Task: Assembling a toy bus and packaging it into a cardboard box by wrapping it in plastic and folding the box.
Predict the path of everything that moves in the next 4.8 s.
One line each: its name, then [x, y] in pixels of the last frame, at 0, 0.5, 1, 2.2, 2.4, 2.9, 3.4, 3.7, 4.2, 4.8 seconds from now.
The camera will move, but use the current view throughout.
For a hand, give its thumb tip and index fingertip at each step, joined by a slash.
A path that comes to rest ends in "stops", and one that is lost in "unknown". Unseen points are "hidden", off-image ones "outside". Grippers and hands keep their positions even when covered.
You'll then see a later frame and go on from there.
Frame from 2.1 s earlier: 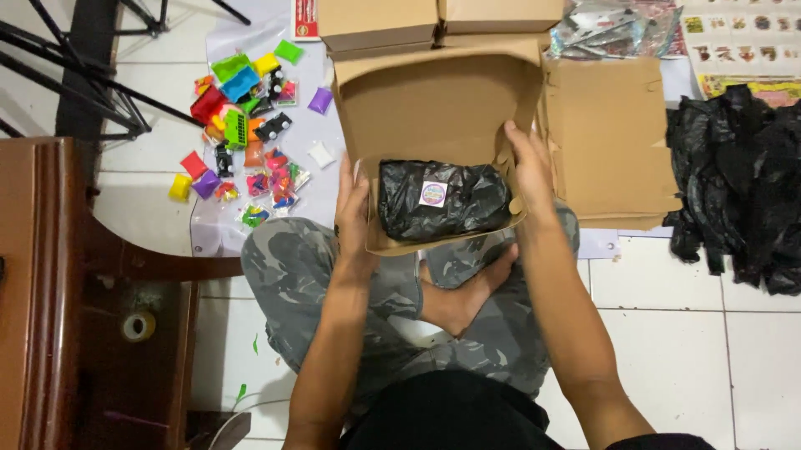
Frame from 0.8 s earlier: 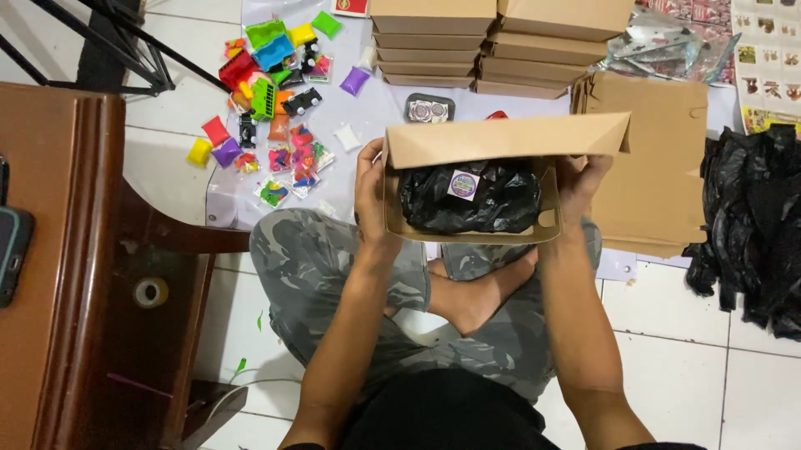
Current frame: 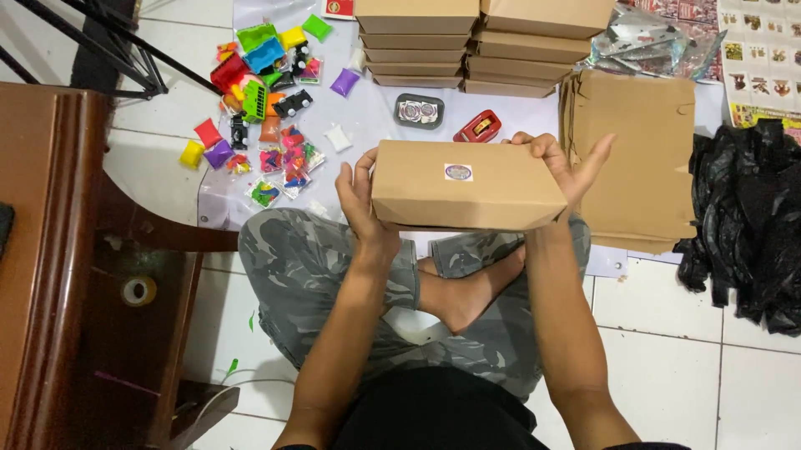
brown cardboard box with sticker: [466, 186] [472, 174] [494, 165] [504, 158] [511, 158] [497, 150] [490, 150] [489, 153] stops
left hand: [344, 168]/[380, 148] [344, 155]/[381, 153] [372, 149]/[394, 129] [375, 156]/[408, 120] [383, 181]/[407, 113] [397, 177]/[386, 101] [396, 167]/[390, 101] [399, 175]/[393, 107] [391, 169]/[383, 153] [399, 164]/[398, 153]
right hand: [613, 143]/[540, 154] [644, 156]/[563, 145] [609, 179]/[589, 104] [580, 169]/[596, 143] [590, 172]/[597, 146] [574, 168]/[619, 111] [573, 145]/[576, 122] [575, 147]/[570, 134] [552, 149]/[578, 127] [551, 160]/[559, 151]

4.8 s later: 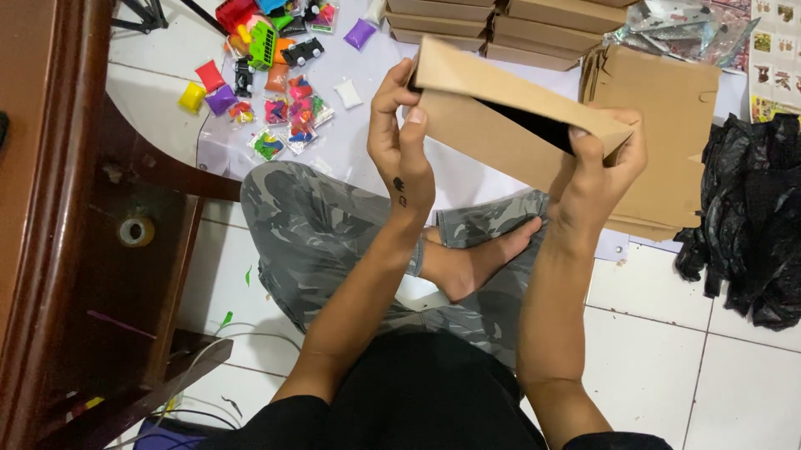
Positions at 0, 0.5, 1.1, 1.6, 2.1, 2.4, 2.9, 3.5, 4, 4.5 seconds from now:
brown cardboard box with sticker: [513, 116] [509, 137] [513, 138] [518, 141] [506, 129] [502, 126] [518, 130] [530, 139] [521, 138] [526, 142]
left hand: [421, 119]/[422, 107] [472, 167]/[428, 78] [441, 141]/[413, 59] [505, 177]/[456, 114] [495, 177]/[462, 102] [491, 173]/[458, 111] [499, 182]/[474, 115] [514, 182]/[487, 126] [516, 184]/[492, 123] [517, 177]/[494, 121]
right hand: [584, 131]/[592, 123] [596, 141]/[597, 116] [596, 151]/[632, 93] [628, 127]/[619, 89] [588, 136]/[612, 81] [591, 119]/[609, 60] [629, 120]/[625, 74] [649, 153]/[650, 127] [618, 133]/[628, 113] [536, 185]/[614, 127]

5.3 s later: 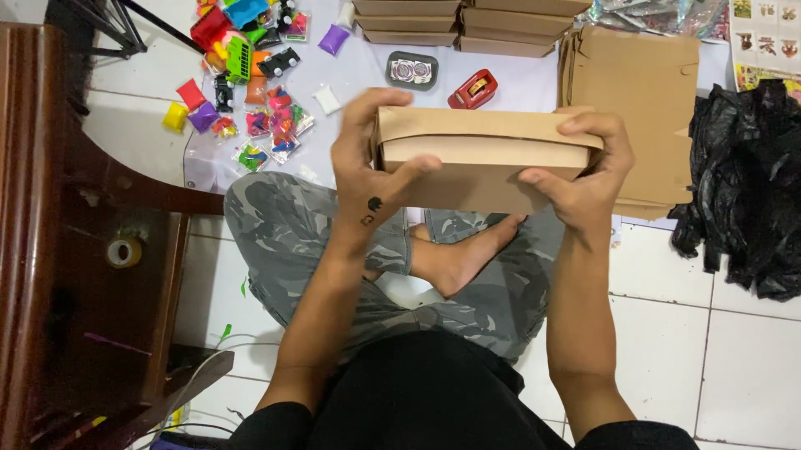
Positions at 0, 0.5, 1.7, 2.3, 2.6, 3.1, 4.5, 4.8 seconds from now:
brown cardboard box with sticker: [484, 156] [487, 163] [604, 173] [605, 171] [609, 170] [607, 170] [597, 159] [573, 124]
red tape dispenser: [472, 91] [472, 91] [493, 77] [492, 87] [494, 84] [509, 76] stops
left hand: [452, 164]/[401, 95] [447, 182]/[432, 142] [468, 89]/[464, 91] [469, 104]/[465, 106] [471, 103]/[469, 105] [471, 104]/[472, 103] [463, 116]/[459, 99] [460, 130]/[450, 110]
right hand: [517, 172]/[568, 131] [520, 199]/[526, 153] [614, 211]/[639, 189] [615, 207]/[640, 187] [616, 206]/[642, 186] [618, 206]/[643, 187] [598, 196]/[618, 178] [578, 166]/[596, 150]

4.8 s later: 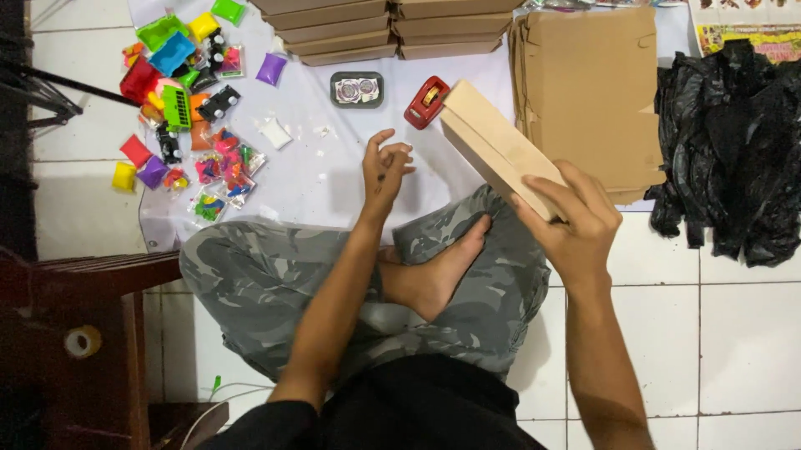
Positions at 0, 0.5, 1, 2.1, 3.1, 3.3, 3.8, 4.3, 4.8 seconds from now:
brown cardboard box with sticker: [503, 150] [459, 195] [475, 220] [455, 183] [450, 178] [454, 178] [465, 171] [453, 175] [430, 186]
left hand: [404, 152]/[392, 131] [447, 207]/[441, 184] [470, 223]/[467, 207] [439, 205]/[438, 192] [437, 203]/[415, 200] [441, 202]/[419, 200] [454, 194]/[434, 189] [455, 191]/[402, 170] [454, 210]/[372, 152]
right hand: [516, 192]/[530, 176] [478, 234]/[482, 213] [489, 253]/[491, 237] [474, 225]/[483, 212] [467, 225]/[469, 219] [466, 222]/[467, 220] [474, 221]/[481, 222] [474, 228]/[483, 218] [457, 244]/[469, 228]

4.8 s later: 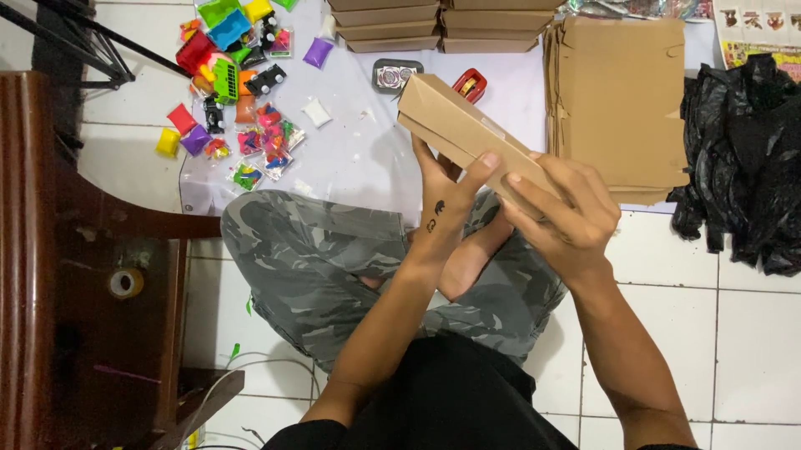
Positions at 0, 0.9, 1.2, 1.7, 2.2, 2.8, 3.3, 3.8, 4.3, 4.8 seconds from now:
brown cardboard box with sticker: [476, 140] [477, 138] [475, 136] [466, 125] [456, 123] [461, 105] [461, 103] [464, 101] [461, 105] [461, 107]
left hand: [499, 158]/[417, 115] [485, 172]/[406, 113] [487, 177]/[403, 116] [477, 168]/[443, 157] [466, 164]/[457, 173] [477, 161]/[461, 145] [469, 158]/[457, 146] [476, 163]/[473, 152] [468, 154]/[465, 151] [463, 155]/[464, 151]
right hand: [497, 195]/[511, 177] [500, 191]/[507, 168] [513, 176]/[508, 170] [488, 176]/[507, 143] [479, 176]/[493, 151] [478, 159]/[494, 148] [481, 153]/[489, 146] [482, 154]/[491, 153] [479, 157]/[482, 151] [480, 156]/[483, 150]

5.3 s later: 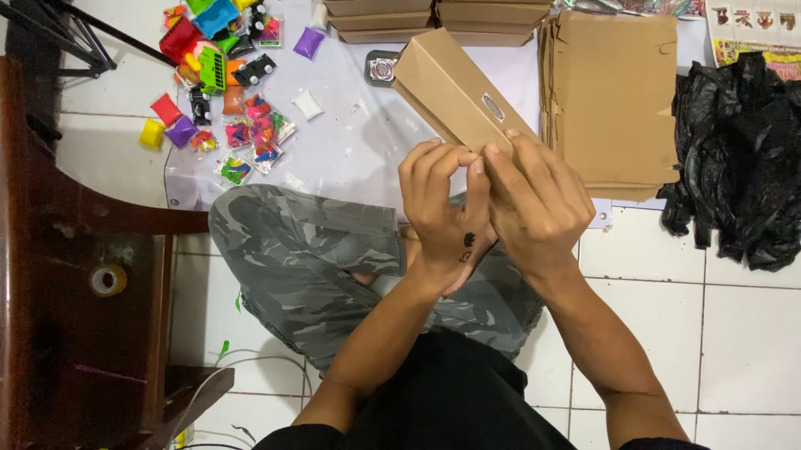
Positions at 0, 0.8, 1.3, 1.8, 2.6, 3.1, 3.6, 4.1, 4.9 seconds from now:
brown cardboard box with sticker: [469, 108] [470, 109] [473, 108] [474, 106] [480, 110] [440, 137] [439, 165] [402, 261] outside
left hand: [481, 154]/[477, 154] [472, 161]/[471, 166] [470, 158]/[471, 164] [480, 158]/[474, 160] [487, 156]/[410, 131] [464, 163]/[429, 124] [298, 171]/[357, 159] [419, 288]/[426, 228] outside
right hand: [486, 150]/[489, 145] [490, 161]/[494, 148] [492, 159]/[493, 148] [492, 157]/[493, 148] [497, 171]/[507, 154] [458, 188]/[473, 161] [478, 203]/[493, 148] [475, 251]/[427, 194] [485, 185]/[484, 173]

